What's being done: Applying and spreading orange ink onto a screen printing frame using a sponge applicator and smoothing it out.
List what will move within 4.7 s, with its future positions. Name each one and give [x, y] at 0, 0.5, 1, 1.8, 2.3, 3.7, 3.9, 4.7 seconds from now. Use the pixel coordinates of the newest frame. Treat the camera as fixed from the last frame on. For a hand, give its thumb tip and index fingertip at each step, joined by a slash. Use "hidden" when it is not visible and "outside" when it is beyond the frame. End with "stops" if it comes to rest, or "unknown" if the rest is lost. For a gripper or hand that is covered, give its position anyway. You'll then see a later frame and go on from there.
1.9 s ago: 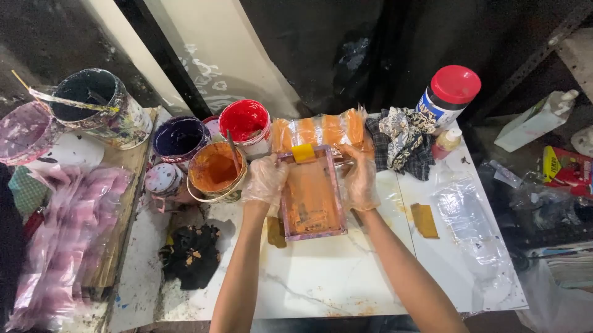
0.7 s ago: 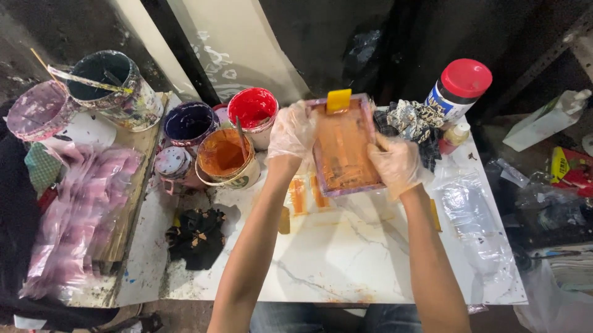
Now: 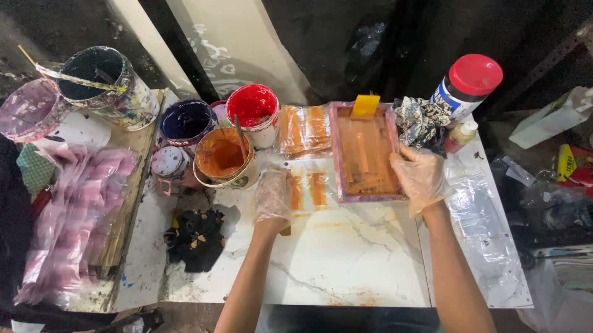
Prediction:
purple-edged screen printing frame: [368, 153] [338, 185] [340, 185] [340, 182] [338, 187] [338, 188] [337, 189] [340, 193]
yellow squeegee applicator: [365, 106] [334, 146] [338, 146] [338, 141] [335, 147] stops
clear plastic sheet with orange printed stripes: [309, 190] [297, 188] [297, 190] [287, 175] stops
left hand: [290, 181]/[290, 183] [283, 179]/[279, 170] [276, 177]/[275, 174] [309, 145]/[303, 137] [317, 152]/[311, 142] [315, 156]/[312, 146] [315, 154]/[312, 150] [321, 161]/[315, 155]
right hand: [388, 158]/[395, 146] [364, 190]/[364, 179] [365, 188]/[366, 181] [364, 185]/[363, 176] [361, 189]/[364, 183] [361, 191]/[364, 189] [359, 192]/[364, 187] [344, 147]/[337, 138]

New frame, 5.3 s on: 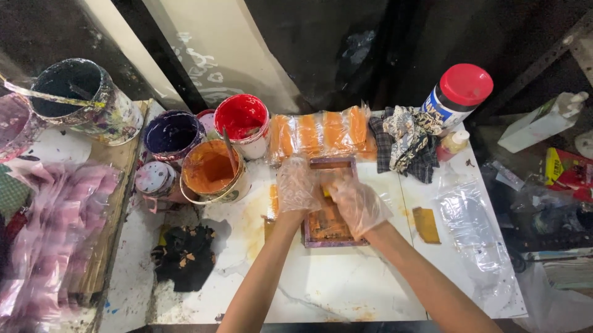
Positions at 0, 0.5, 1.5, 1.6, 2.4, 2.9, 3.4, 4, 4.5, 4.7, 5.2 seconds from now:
yellow squeegee applicator: [327, 191] [339, 187] [327, 197] [322, 213] [328, 182] [330, 214] [329, 186] [328, 215] [333, 176] [328, 177] [338, 207]
left hand: [322, 177]/[314, 163] [306, 167]/[305, 167] [304, 166]/[303, 164] [304, 169]/[304, 167] [315, 170]/[312, 166] [303, 168]/[305, 167] [307, 167]/[305, 164] [306, 170]/[303, 163] [311, 172]/[308, 161] [315, 172]/[311, 160] [304, 170]/[303, 164]
right hand: [333, 194]/[333, 197] [338, 192]/[336, 191] [342, 205]/[342, 212] [345, 217]/[343, 223] [331, 181]/[331, 187] [333, 215]/[334, 219] [329, 190]/[334, 191] [333, 214]/[336, 221] [334, 181]/[334, 180] [333, 180]/[333, 182] [344, 215]/[341, 217]

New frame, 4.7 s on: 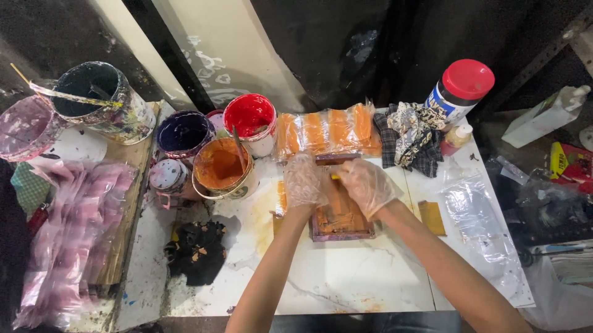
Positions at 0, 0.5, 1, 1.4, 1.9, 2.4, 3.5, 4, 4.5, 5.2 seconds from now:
yellow squeegee applicator: [335, 176] [346, 205] [332, 172] [337, 224] [332, 172] [332, 192] [331, 188] [334, 208] [332, 173] [337, 187]
right hand: [342, 178]/[341, 180] [352, 211]/[350, 214] [339, 171]/[339, 175] [347, 219]/[346, 229] [335, 172]/[338, 178] [341, 193]/[341, 202] [338, 187]/[337, 193] [338, 207]/[339, 213] [337, 173]/[339, 176] [335, 187]/[337, 187]

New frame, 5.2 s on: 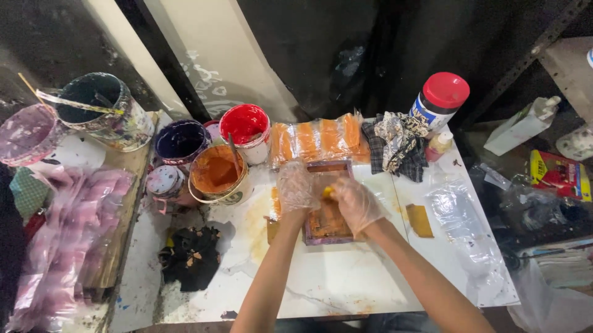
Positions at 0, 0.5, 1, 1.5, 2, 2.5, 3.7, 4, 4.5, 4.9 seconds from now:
yellow squeegee applicator: [328, 192] [323, 190] [329, 198] [320, 191] [325, 208] [320, 183] [325, 216] [326, 219] [323, 181] [327, 218]
left hand: [314, 181]/[308, 172] [309, 179]/[304, 166] [308, 176]/[303, 169] [313, 178]/[308, 169] [308, 181]/[304, 173] [303, 186]/[301, 177] [306, 180]/[302, 176] [304, 179]/[300, 174] [303, 176]/[300, 173] [302, 174]/[300, 173]
right hand: [326, 192]/[328, 192] [328, 189]/[328, 192] [331, 202]/[327, 202] [334, 191]/[331, 194] [330, 206]/[328, 216] [330, 181]/[330, 187] [336, 218]/[338, 227] [334, 220]/[332, 223] [332, 181]/[328, 184] [337, 221]/[334, 223]

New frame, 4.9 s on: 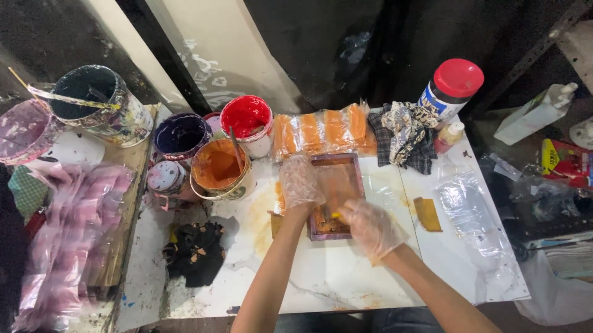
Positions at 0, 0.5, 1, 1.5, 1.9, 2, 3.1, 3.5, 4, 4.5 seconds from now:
yellow squeegee applicator: [335, 215] [329, 177] [335, 209] [331, 164] [334, 203] [335, 213] [335, 225] [331, 171] [331, 222] [336, 172]
right hand: [346, 218]/[343, 220] [337, 177]/[336, 181] [343, 210]/[343, 214] [339, 165]/[336, 164] [358, 209]/[349, 205] [359, 222]/[349, 212] [348, 228]/[342, 228] [335, 174]/[335, 175] [350, 230]/[346, 230] [337, 179]/[337, 174]

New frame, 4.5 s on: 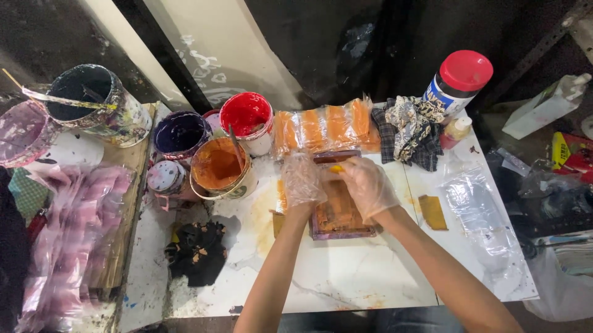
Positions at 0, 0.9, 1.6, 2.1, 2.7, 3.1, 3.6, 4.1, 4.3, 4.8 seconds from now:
purple-edged screen printing frame: [338, 196] [339, 194] [338, 193] [339, 196] [340, 197] [338, 197] [339, 197] [354, 186] [368, 187] [379, 191]
yellow squeegee applicator: [336, 168] [334, 176] [336, 228] [329, 158] [335, 157] [335, 157] [335, 157] [355, 144] [366, 144] [376, 145]
clear plastic sheet with orange printed stripes: [282, 195] [282, 195] [282, 195] [282, 195] [282, 195] [298, 195] [301, 194] [309, 192] [316, 194] [318, 194]
left hand: [310, 171]/[305, 160] [316, 169]/[310, 161] [318, 167]/[310, 157] [318, 168]/[310, 155] [314, 160]/[310, 163] [292, 163]/[297, 158] [296, 181]/[292, 161] [292, 183]/[289, 158] [289, 183]/[291, 159] [288, 173]/[292, 162]
right hand: [338, 176]/[337, 171] [338, 181]/[340, 180] [357, 232]/[343, 228] [338, 157]/[336, 157] [354, 162]/[356, 154] [351, 174]/[360, 171] [354, 175]/[361, 181] [371, 166]/[370, 166] [381, 167]/[380, 164] [396, 168]/[394, 163]

